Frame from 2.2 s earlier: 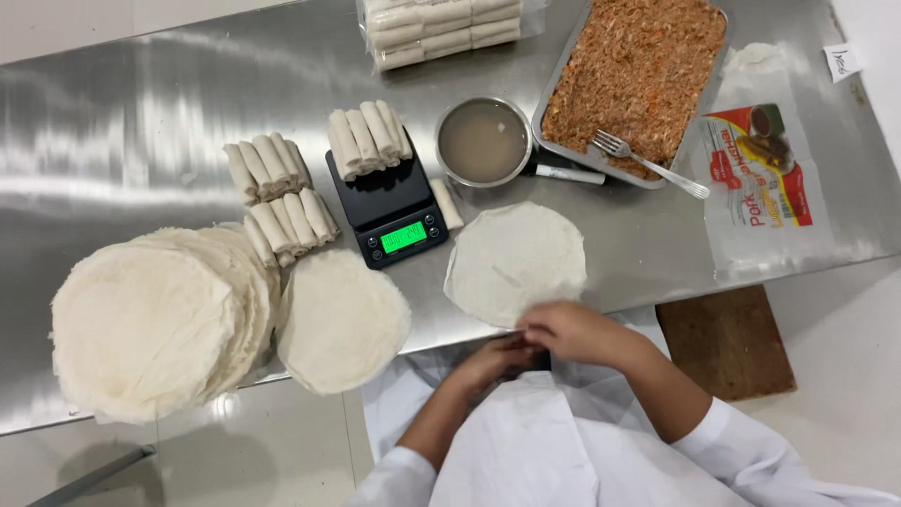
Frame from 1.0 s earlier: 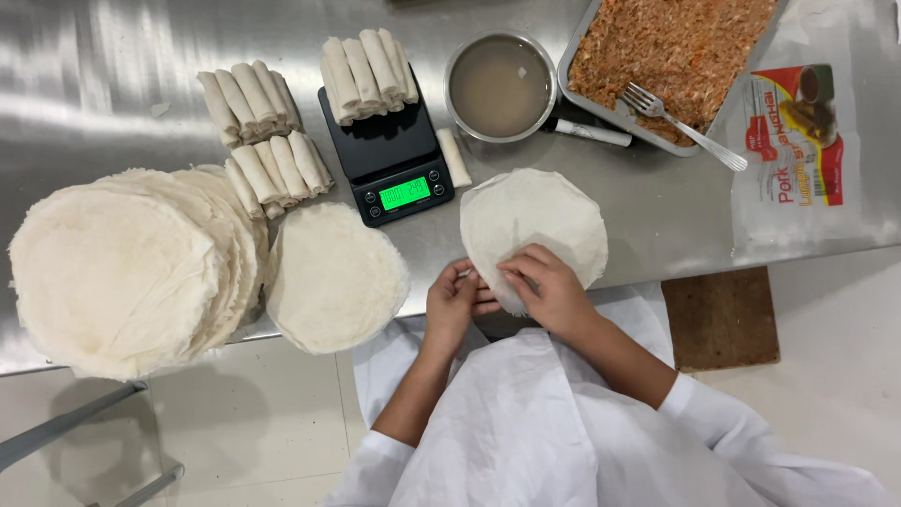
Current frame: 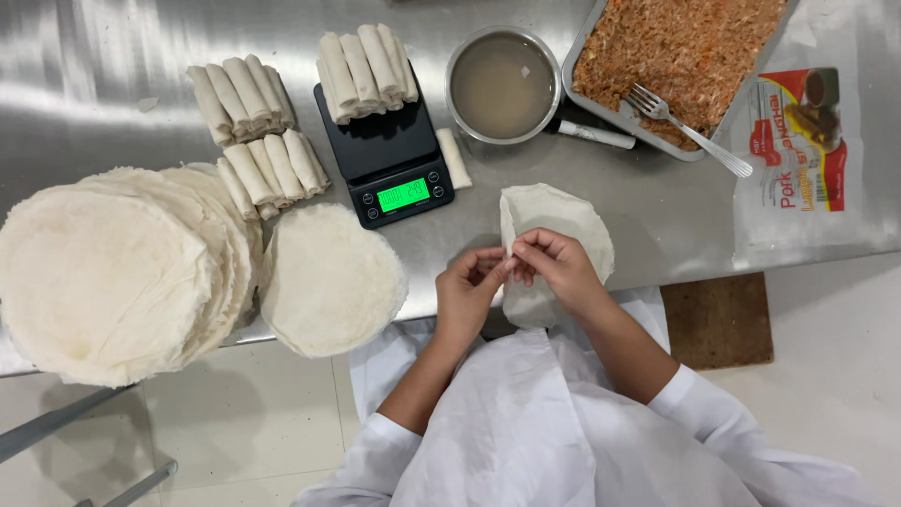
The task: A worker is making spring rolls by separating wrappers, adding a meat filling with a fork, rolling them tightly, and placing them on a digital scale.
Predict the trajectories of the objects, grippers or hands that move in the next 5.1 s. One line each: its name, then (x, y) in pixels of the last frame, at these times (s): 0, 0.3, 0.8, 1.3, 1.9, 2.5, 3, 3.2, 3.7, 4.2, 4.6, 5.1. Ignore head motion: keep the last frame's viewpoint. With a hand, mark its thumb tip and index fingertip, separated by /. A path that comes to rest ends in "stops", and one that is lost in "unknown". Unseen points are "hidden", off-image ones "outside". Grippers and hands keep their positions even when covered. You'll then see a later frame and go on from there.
thin round spring roll wrapper: (558, 239) (561, 236) (563, 234) (561, 233) (544, 240) (532, 244) (540, 241) (532, 247) (530, 249) (620, 219) (583, 235) (518, 241)
thin round spring roll wrapper: (555, 242) (558, 242) (557, 240) (553, 240) (531, 254) (519, 257) (523, 260) (520, 263) (518, 262) (430, 250) (329, 274) (329, 274)
left hand: (515, 262)/(506, 252) (515, 263)/(513, 259) (514, 260)/(509, 255) (501, 252)/(506, 261) (482, 258)/(492, 236) (473, 255)/(484, 226) (487, 257)/(503, 225) (491, 256)/(503, 222) (497, 237)/(503, 232) (373, 259)/(374, 244) (431, 245)/(426, 225) (488, 280)/(482, 293)
right hand: (516, 246)/(508, 250) (519, 256)/(514, 262) (521, 254)/(515, 262) (517, 261)/(515, 260) (524, 263)/(520, 237) (540, 252)/(522, 239) (536, 260)/(516, 247) (529, 252)/(522, 230) (533, 244)/(514, 224) (702, 181)/(693, 183) (632, 206)/(625, 194) (584, 238)/(586, 220)

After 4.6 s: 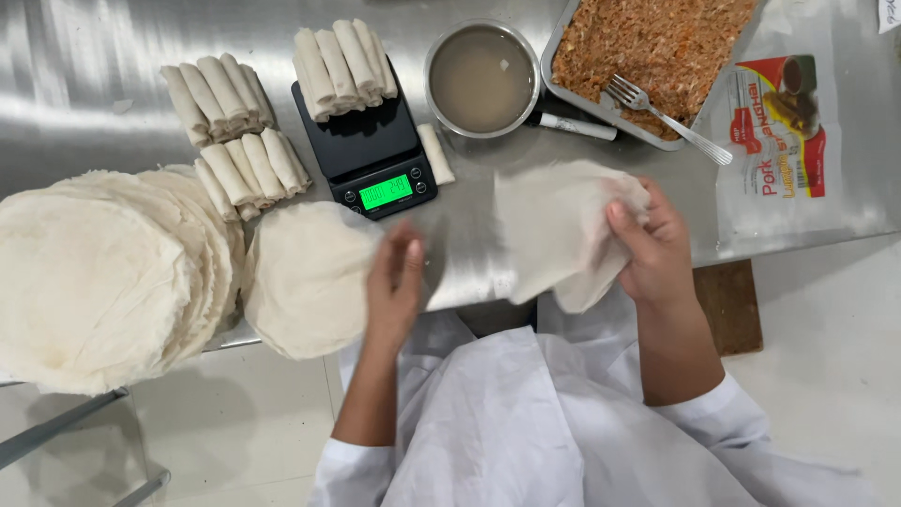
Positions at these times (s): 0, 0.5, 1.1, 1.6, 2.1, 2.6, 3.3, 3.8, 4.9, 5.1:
thin round spring roll wrapper: (566, 230) (504, 238) (504, 227) (507, 236) stops
metal fork: (667, 120) (667, 120) (673, 119) (659, 106) (652, 112) (664, 128) (647, 122) (643, 125) (651, 123) (664, 95)
rolled spring roll: (435, 154) (435, 154) (435, 154) (435, 147) (468, 206) (351, 227) (344, 171) (339, 154) (332, 138) (330, 137)
left hand: (415, 243)/(410, 224) (475, 278)/(470, 291) (550, 250)/(545, 213) (453, 171)/(437, 146) (472, 220)/(468, 198) (339, 223)/(353, 213) (357, 179)/(341, 163) (356, 162)/(324, 138) (349, 153)/(318, 134) (358, 154)/(313, 129)
right hand: (613, 199)/(607, 187) (569, 232)/(571, 215) (670, 149)/(686, 136) (694, 110)/(661, 103) (659, 115)/(662, 111) (449, 196)/(415, 175) (665, 122)/(689, 100) (652, 132)/(655, 123) (662, 131)/(666, 129) (682, 106)/(686, 107)

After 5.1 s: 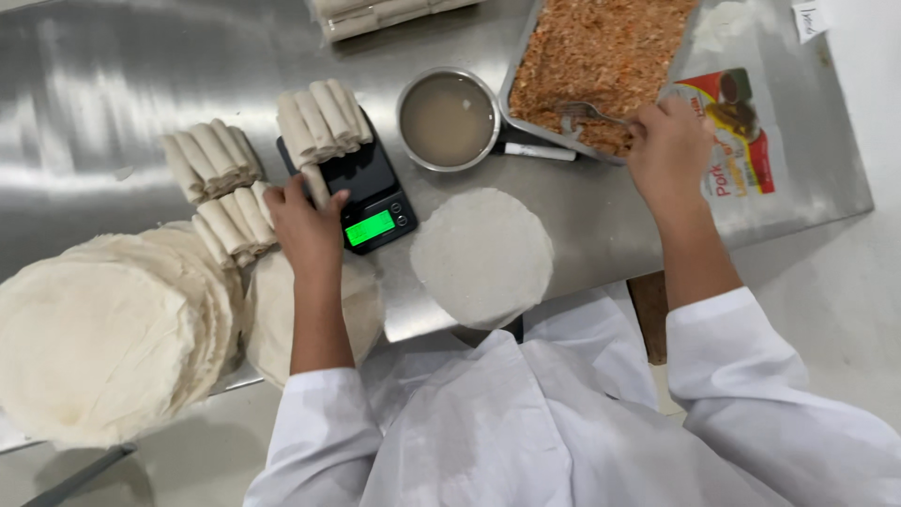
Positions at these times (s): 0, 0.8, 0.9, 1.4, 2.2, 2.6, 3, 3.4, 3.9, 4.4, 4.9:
thin round spring roll wrapper: (481, 258) (482, 256) (482, 255) (480, 257) (483, 245) (478, 240) (490, 237) (494, 238) (478, 237) stops
metal fork: (614, 120) (524, 283) (538, 278) (548, 285) (610, 148) stops
left hand: (344, 198)/(301, 180) (501, 301)/(518, 315) (505, 309)/(516, 325) (511, 308)/(520, 312) (494, 287)/(488, 274) (456, 272)/(450, 255) (466, 286)/(473, 276) (486, 285)/(505, 273) (468, 289)/(477, 264) (470, 276)/(483, 268) (473, 284)/(477, 255)
right hand: (633, 127)/(636, 128) (547, 286)/(542, 282) (558, 282)/(553, 277) (567, 285)/(565, 284) (496, 286)/(490, 273) (502, 266)/(491, 264) (487, 278)/(468, 278) (540, 271)/(535, 260) (496, 279)/(488, 274) (495, 263)/(486, 251) (501, 277)/(487, 271)

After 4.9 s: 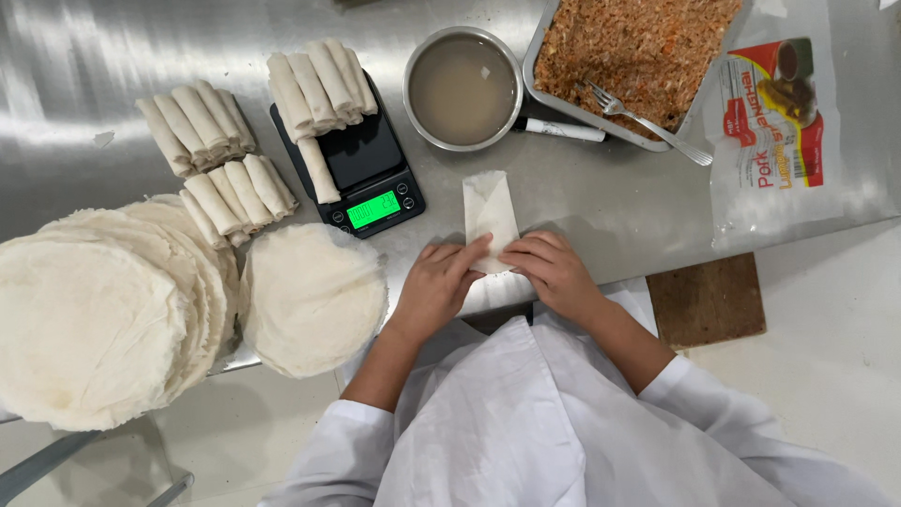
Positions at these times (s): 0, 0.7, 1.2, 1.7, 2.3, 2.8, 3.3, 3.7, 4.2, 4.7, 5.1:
thin round spring roll wrapper: (490, 223) (488, 213) (494, 231) (493, 235) (490, 231) (497, 230) (490, 221) (491, 210) (495, 225) (338, 161) (332, 155)
left hand: (483, 271)/(489, 241) (477, 247)/(485, 236) (494, 265)/(501, 247) (492, 261)/(502, 249) (487, 253)/(498, 238) (496, 253)/(496, 240) (482, 232)/(484, 226) (476, 209)/(477, 206) (483, 237)/(483, 226) (362, 170)/(339, 175) (375, 177)/(335, 163)
right hand: (513, 264)/(499, 257) (505, 243)/(493, 230) (513, 209)/(515, 215) (529, 145)/(492, 130) (516, 196)/(476, 193) (548, 232)/(515, 217) (507, 222)/(496, 220) (509, 201)/(500, 198) (507, 228)/(499, 215) (508, 246)/(505, 223) (486, 208)/(503, 200)

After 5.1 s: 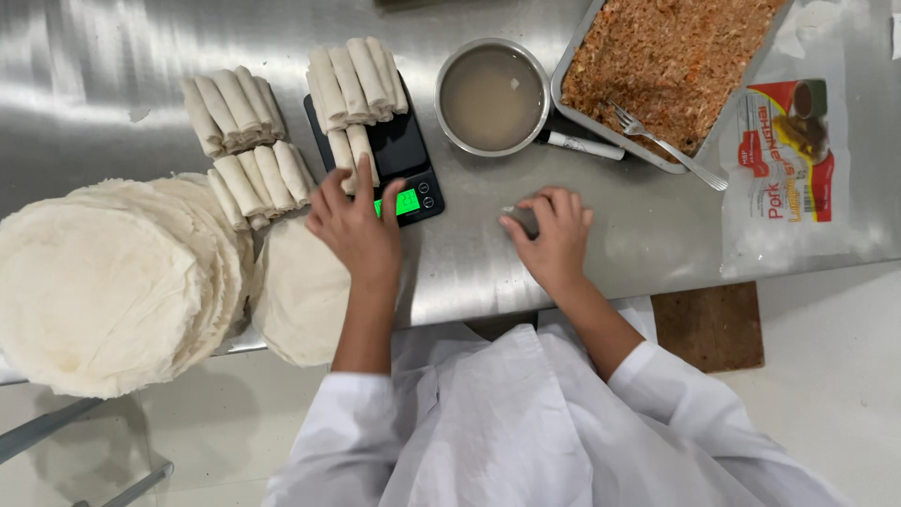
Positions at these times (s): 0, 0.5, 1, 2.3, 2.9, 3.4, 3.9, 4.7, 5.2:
thin round spring roll wrapper: (313, 289) (464, 269) (525, 260) (518, 235) (521, 236) (528, 244) (513, 248) (506, 246) (505, 239)
metal fork: (669, 146) (669, 146) (669, 146) (669, 146) (672, 140) (709, 135) (700, 171) (554, 292) (656, 138)
left hand: (402, 177)/(365, 161) (430, 283)/(437, 273) (483, 264)/(482, 250) (468, 246)/(475, 237) (542, 321)/(552, 295) (570, 312)/(550, 311) (512, 313)/(521, 311) (504, 307)/(500, 311) (515, 274)/(508, 266)
right hand: (504, 218)/(522, 211) (515, 260)/(520, 217) (570, 249)/(561, 255) (611, 248)/(583, 247) (713, 156)/(695, 151) (756, 181)/(719, 141) (715, 183)/(723, 171) (567, 289)/(566, 288) (585, 213)/(583, 215)

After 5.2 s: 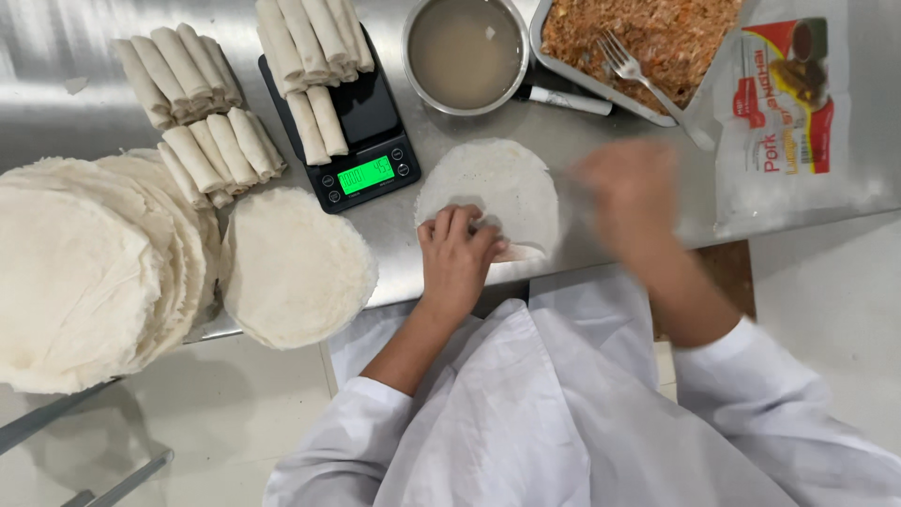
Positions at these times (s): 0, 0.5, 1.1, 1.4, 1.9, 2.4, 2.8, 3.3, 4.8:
thin round spring roll wrapper: (489, 204) (485, 202) (484, 195) (489, 192) (503, 190) (492, 190) (492, 193) (489, 176) (489, 200)
left hand: (502, 242)/(494, 233) (467, 248)/(471, 228) (448, 230)/(444, 235) (437, 238)/(439, 228) (478, 234)/(487, 212) (484, 245)/(500, 248) (474, 235)/(483, 202) (480, 216)/(486, 202) (487, 225)/(498, 207)
right hand: (574, 172)/(571, 175) (523, 237)/(522, 231) (502, 220)/(498, 219) (489, 228)/(474, 218) (513, 239)/(490, 225) (504, 236)/(500, 211) (509, 225)/(502, 213) (509, 208)/(493, 194) (517, 191)/(480, 188)

